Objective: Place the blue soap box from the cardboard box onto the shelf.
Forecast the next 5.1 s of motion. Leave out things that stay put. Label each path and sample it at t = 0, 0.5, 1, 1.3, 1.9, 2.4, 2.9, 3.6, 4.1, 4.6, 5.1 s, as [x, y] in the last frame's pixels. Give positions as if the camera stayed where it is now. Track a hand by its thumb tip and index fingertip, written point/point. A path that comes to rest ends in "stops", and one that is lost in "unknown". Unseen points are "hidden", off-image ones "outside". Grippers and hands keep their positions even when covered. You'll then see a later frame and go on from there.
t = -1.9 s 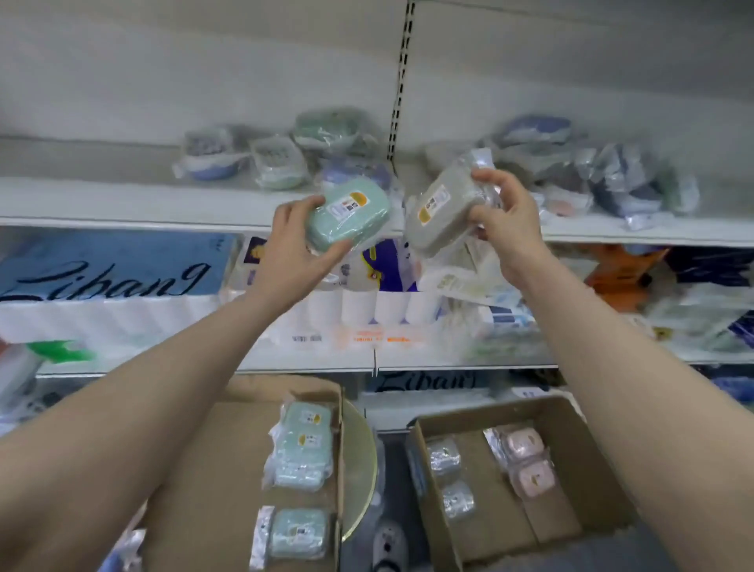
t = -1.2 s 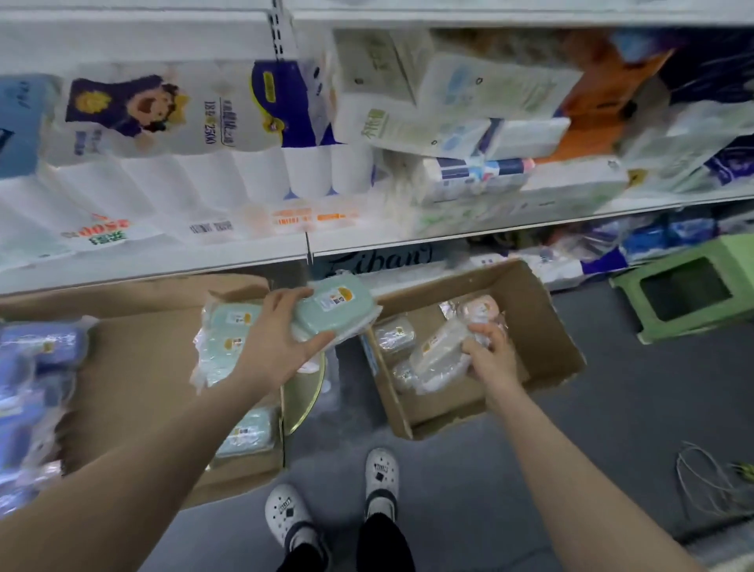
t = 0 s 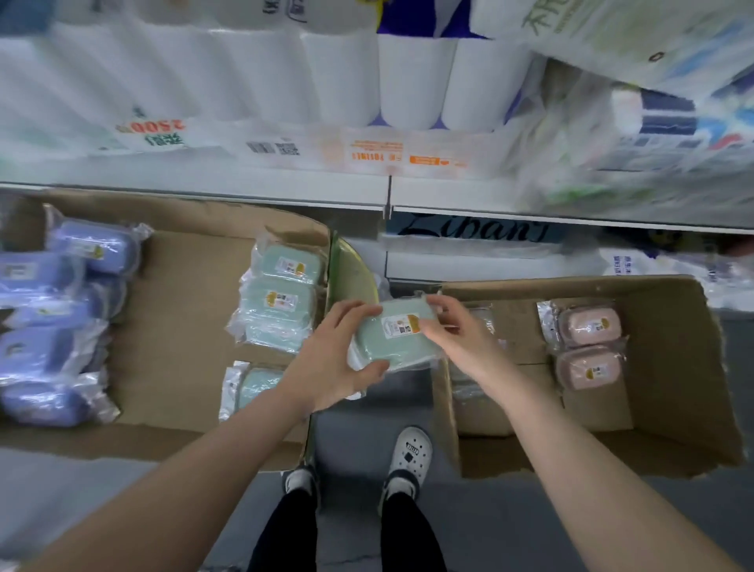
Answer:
mint green soap box: [398, 333] [264, 267] [285, 254] [278, 253] stops
left hand: [387, 364]/[381, 310] [246, 291]/[243, 243] [270, 270]/[273, 223] [253, 261]/[259, 219] outside unknown
right hand: [418, 319]/[419, 299] [316, 293]/[329, 270] [317, 294]/[320, 270] [304, 291]/[308, 266] [252, 123]/outside unknown

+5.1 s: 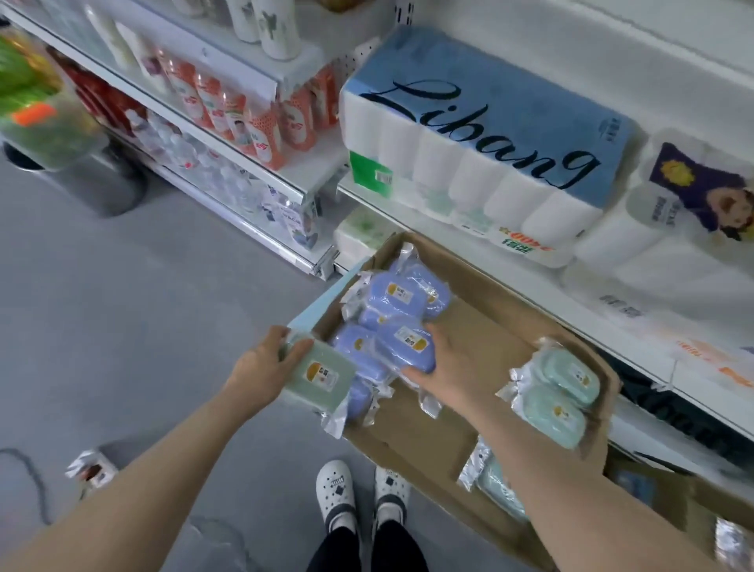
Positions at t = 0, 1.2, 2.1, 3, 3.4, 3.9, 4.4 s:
mint green soap box: [318, 374] [542, 473] [514, 463] stops
blue soap box: [406, 344] [363, 342] stops
left hand: [307, 339]/[292, 337] [502, 406]/[497, 387] [566, 408]/[584, 384] outside outside outside outside
right hand: [403, 366]/[423, 325] [568, 473]/[580, 459] [568, 483]/[577, 467] outside outside outside outside

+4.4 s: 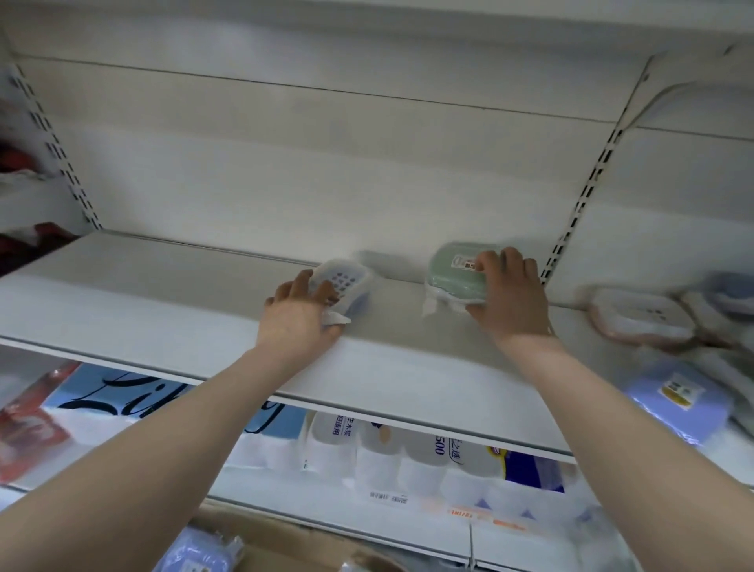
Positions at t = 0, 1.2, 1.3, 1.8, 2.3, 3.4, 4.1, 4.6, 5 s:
blue soap box: [339, 287] [348, 343] [330, 367] outside outside outside [173, 544] [173, 555] [173, 555]
mint green soap box: [462, 271] [466, 359] [464, 379] outside outside outside stops
left hand: [341, 321]/[327, 293] [337, 394]/[305, 331] [319, 435]/[285, 360] outside outside outside outside outside outside/[202, 522]
right hand: [473, 312]/[484, 271] [460, 404]/[495, 341] [453, 433]/[498, 367] outside outside outside [188, 538]/[220, 511] outside/[214, 539] outside/[308, 554]

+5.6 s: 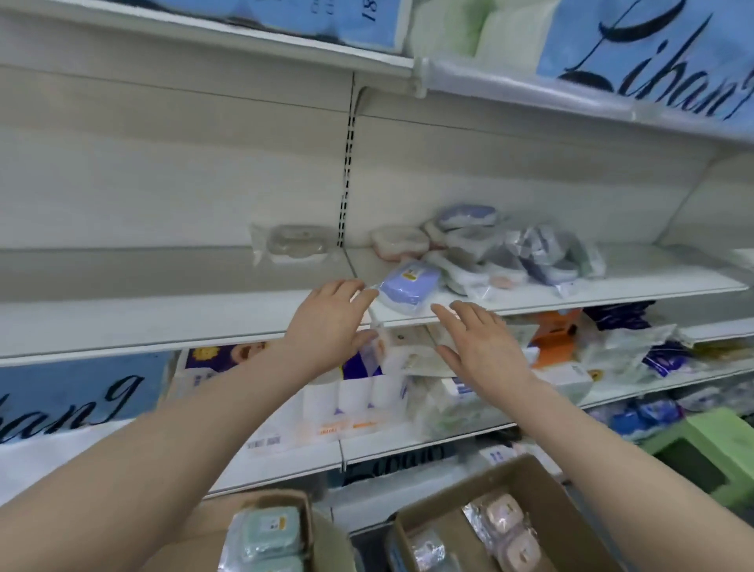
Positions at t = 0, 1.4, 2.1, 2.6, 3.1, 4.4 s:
blue soap box: [410, 284] [351, 286] [352, 334] [341, 527] [418, 546] [333, 543]
gray soap box: [459, 271] [459, 271] [440, 306] [439, 510] outside outside
left hand: [372, 337]/[372, 294] [350, 307]/[329, 274] [352, 365]/[314, 321] [339, 563]/[311, 501] outside/[395, 532] outside/[312, 526]
right hand: [442, 349]/[442, 310] [459, 282]/[455, 266] [424, 334]/[442, 287] [437, 542]/[454, 477] outside [337, 525]/[339, 497]

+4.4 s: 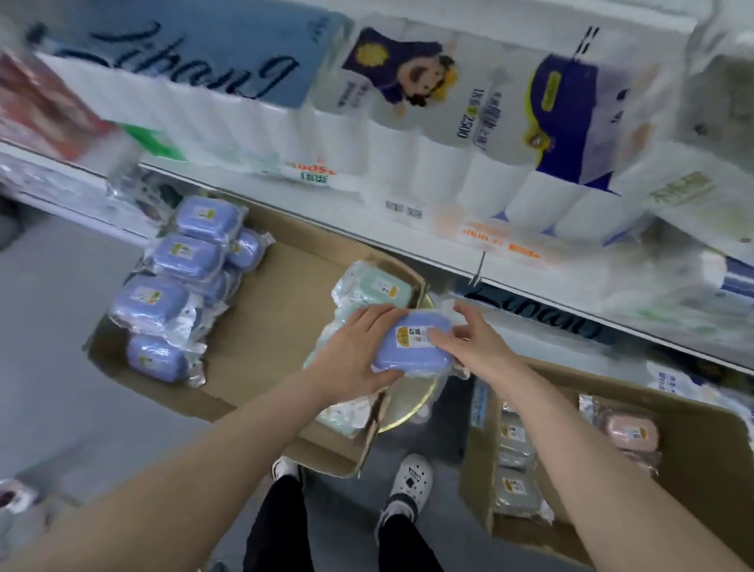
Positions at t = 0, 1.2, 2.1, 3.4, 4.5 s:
blue soap box: [415, 342] [274, 269] stops
left hand: [404, 371]/[402, 313] [192, 274]/[194, 249] [185, 20]/outside outside outside
right hand: [428, 329]/[446, 305] [264, 263]/[277, 273] [293, 91]/[300, 41] outside outside

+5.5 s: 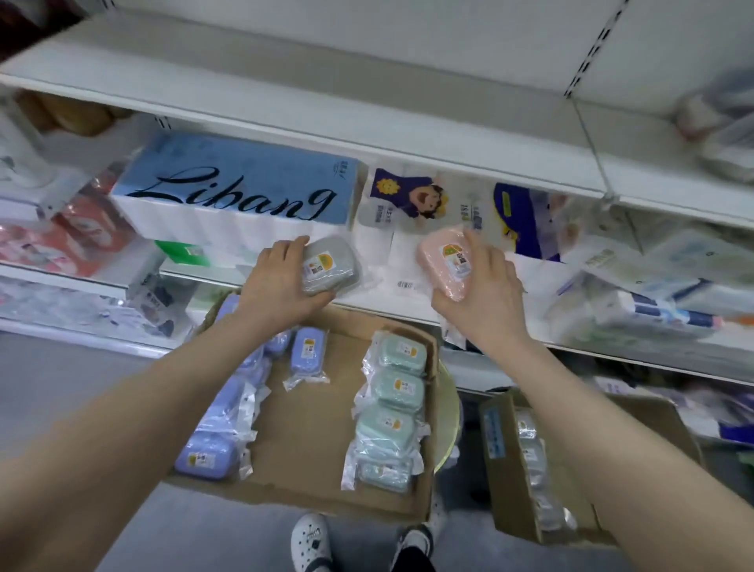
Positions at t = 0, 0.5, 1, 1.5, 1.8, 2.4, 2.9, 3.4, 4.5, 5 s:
gray soap box: [326, 265] [330, 351] [515, 401] [617, 450] [598, 446] [587, 435] [538, 422] [557, 418] hidden hidden
pink soap box: [449, 262] [423, 355] [599, 462] [685, 477] [638, 441] [624, 441] [624, 441] [624, 441] hidden hidden
left hand: [333, 294]/[303, 240] [329, 385]/[310, 336] [498, 427]/[484, 372] [603, 473]/[586, 427] [589, 468]/[575, 423] [579, 458]/[564, 417] [527, 429]/[517, 395] [541, 418]/[530, 388] outside [714, 198]/[736, 152]
right hand: [438, 294]/[469, 233] [417, 382]/[436, 338] [582, 482]/[617, 450] [665, 483]/[690, 467] [620, 441]/[644, 439] [585, 436]/[573, 431] [541, 426]/[547, 417] [571, 427]/[571, 406] outside outside

